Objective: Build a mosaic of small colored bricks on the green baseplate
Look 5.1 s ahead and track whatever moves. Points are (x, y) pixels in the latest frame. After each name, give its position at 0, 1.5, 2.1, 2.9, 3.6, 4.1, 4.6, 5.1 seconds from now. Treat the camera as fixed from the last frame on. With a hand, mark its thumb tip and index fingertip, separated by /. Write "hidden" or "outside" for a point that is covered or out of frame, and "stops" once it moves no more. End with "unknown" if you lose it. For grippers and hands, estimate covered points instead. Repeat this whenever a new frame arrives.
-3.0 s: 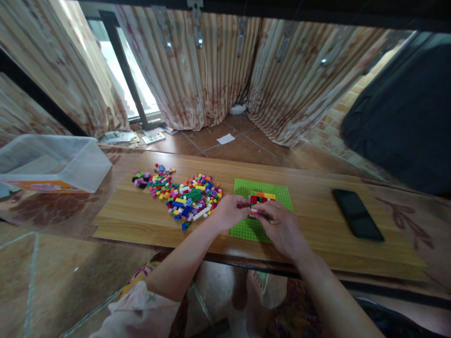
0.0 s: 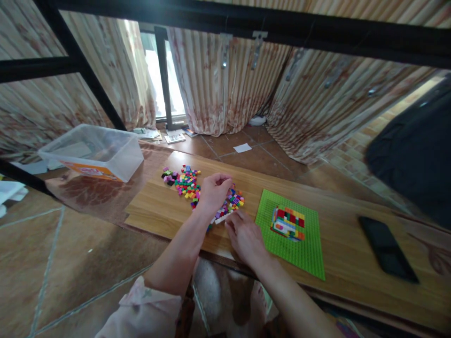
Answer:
left hand: (233, 182)/(234, 181) (276, 221)/(279, 220) (283, 225)/(279, 216) (284, 225)/(280, 220) (284, 225)/(278, 220) (283, 217)/(272, 212) (237, 180)/(237, 180) (228, 178)/(228, 177)
right hand: (229, 223)/(226, 226) (286, 227)/(280, 220) (287, 226)/(282, 221) (290, 224)/(286, 220) (297, 216)/(295, 212) (296, 213)/(294, 206) (251, 215)/(244, 213) (237, 214)/(232, 210)

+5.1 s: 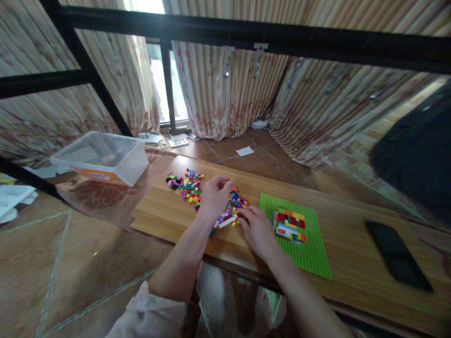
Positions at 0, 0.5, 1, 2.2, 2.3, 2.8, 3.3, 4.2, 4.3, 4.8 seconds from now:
small pale blue brick: hidden hidden (279, 216) (288, 230) (288, 229) (286, 230) (285, 230) hidden hidden hidden
left hand: (232, 182)/(232, 181) (243, 191)/(243, 189) (283, 213)/(277, 210) (278, 223)/(279, 221) (279, 225)/(280, 221) (280, 227)/(277, 219) (281, 228)/(277, 219) (291, 228)/(277, 213) (282, 213)/(272, 205) (242, 184)/(241, 183)
right hand: (241, 218)/(236, 214) (252, 213)/(247, 212) (280, 220)/(275, 216) (291, 232)/(290, 231) (290, 233)/(290, 232) (290, 230)/(290, 232) (291, 231)/(290, 231) (302, 217)/(298, 215) (297, 217)/(291, 215) (248, 220)/(241, 218)

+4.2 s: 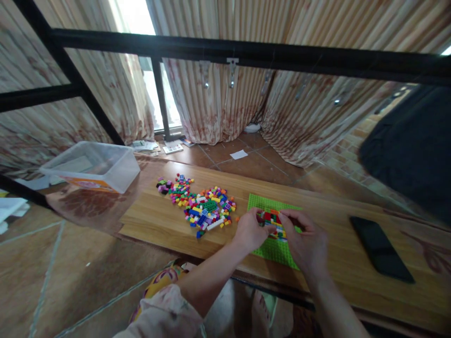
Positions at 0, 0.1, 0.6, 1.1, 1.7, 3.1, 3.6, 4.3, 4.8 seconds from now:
small lavender brick: hidden hidden hidden hidden (235, 204) (272, 220) (275, 224) (274, 228) (274, 228)
left hand: (276, 228)/(264, 214) (266, 213)/(258, 206) (226, 187)/(226, 186) (226, 187)/(224, 186) (236, 196)/(236, 196) (278, 222)/(274, 229) (277, 224)/(274, 232) (265, 224)/(264, 231) (264, 225)/(264, 232)
right hand: (283, 215)/(280, 214) (277, 216)/(273, 214) (235, 221)/(229, 220) (229, 220)/(225, 218) (241, 212)/(234, 206) (274, 224)/(270, 223) (280, 226)/(276, 225) (279, 232)/(276, 232) (279, 232)/(277, 235)

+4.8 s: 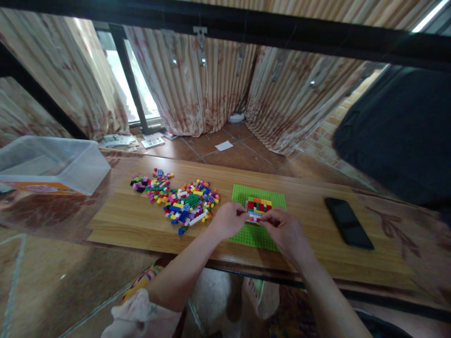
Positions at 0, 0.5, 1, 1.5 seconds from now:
left hand: (247, 215)/(248, 221) (247, 215)/(247, 221) (242, 211)/(244, 218) (249, 217)/(246, 210)
right hand: (262, 220)/(260, 223) (262, 220)/(259, 223) (282, 201)/(277, 203) (263, 205)/(262, 198)

